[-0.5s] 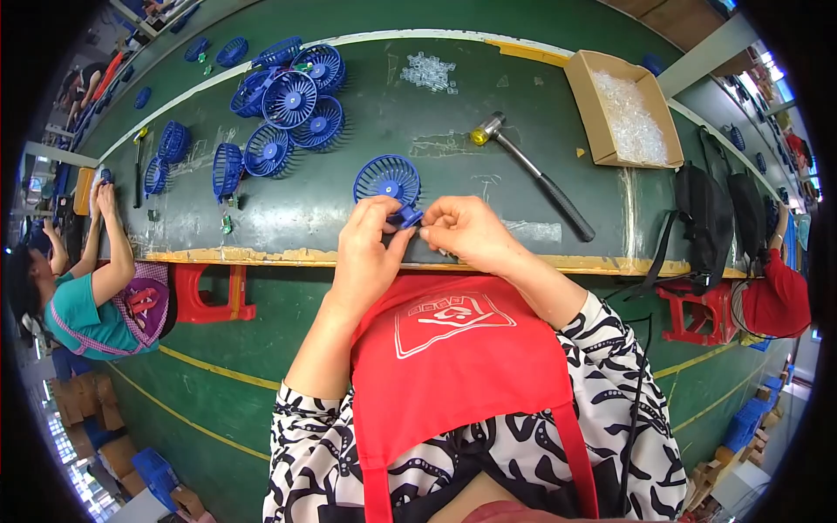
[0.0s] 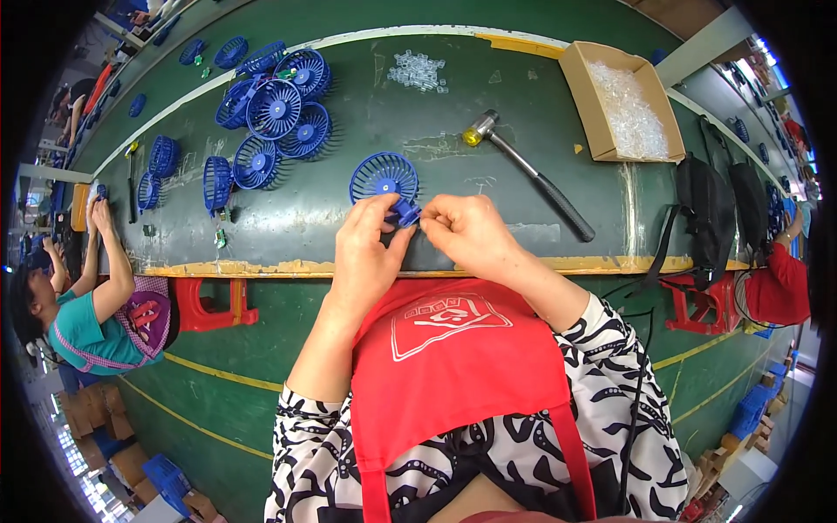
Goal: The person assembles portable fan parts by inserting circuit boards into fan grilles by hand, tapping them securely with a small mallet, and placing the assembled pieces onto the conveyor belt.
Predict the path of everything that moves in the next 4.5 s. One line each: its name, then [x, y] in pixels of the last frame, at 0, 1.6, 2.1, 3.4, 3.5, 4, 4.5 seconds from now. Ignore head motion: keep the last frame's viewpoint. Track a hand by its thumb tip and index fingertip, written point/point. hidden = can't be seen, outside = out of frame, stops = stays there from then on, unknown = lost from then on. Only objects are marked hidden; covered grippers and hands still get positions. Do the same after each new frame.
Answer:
blue fan grille with wired circuit board: [386, 187] [408, 182] [408, 181] [430, 252] [434, 254] [424, 211] [423, 210]
small mallet with yellow tip and black grip: [531, 171] [531, 171] [531, 171] [531, 171] [531, 171] [521, 167] [494, 201]
left hand: [408, 230]/[398, 196] [413, 217]/[405, 187] [422, 221]/[409, 182] [422, 209]/[431, 217] [429, 211]/[436, 221] [431, 166]/[409, 158] [452, 230]/[393, 165]
right hand: [428, 225]/[428, 224] [431, 226]/[427, 220] [443, 226]/[440, 233] [462, 223]/[460, 214] [464, 223]/[462, 215] [519, 179]/[527, 167] [489, 207]/[484, 182]

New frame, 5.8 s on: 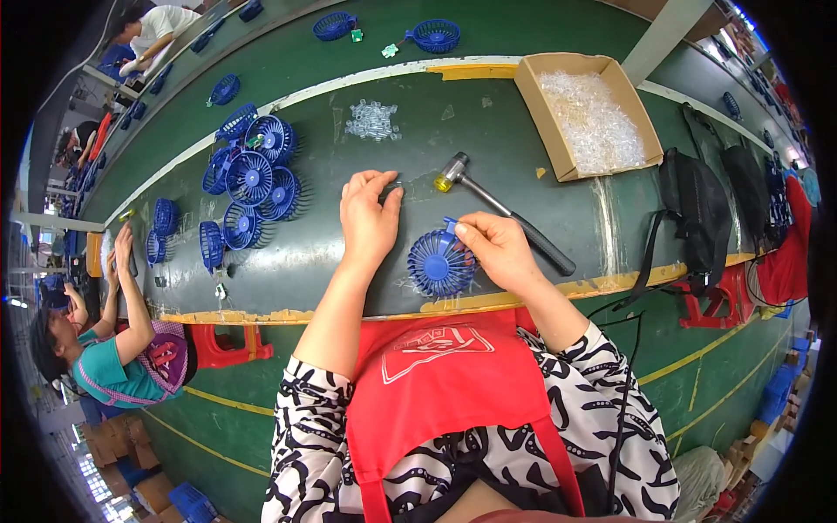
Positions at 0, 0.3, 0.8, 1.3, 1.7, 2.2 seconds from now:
blue fan grille with wired circuit board: [441, 263] [442, 262] [435, 285] [431, 279] [356, 240] [360, 56]
left hand: [394, 191]/[391, 177] [401, 205]/[402, 196] [404, 249]/[406, 234] [406, 246]/[409, 234] [342, 207]/[343, 205] [372, 62]/[364, 48]
right hand: [457, 230]/[452, 235] [457, 230]/[449, 234] [433, 242]/[423, 246] [420, 236]/[419, 245] [375, 199]/[379, 220] [369, 237]/[365, 228]

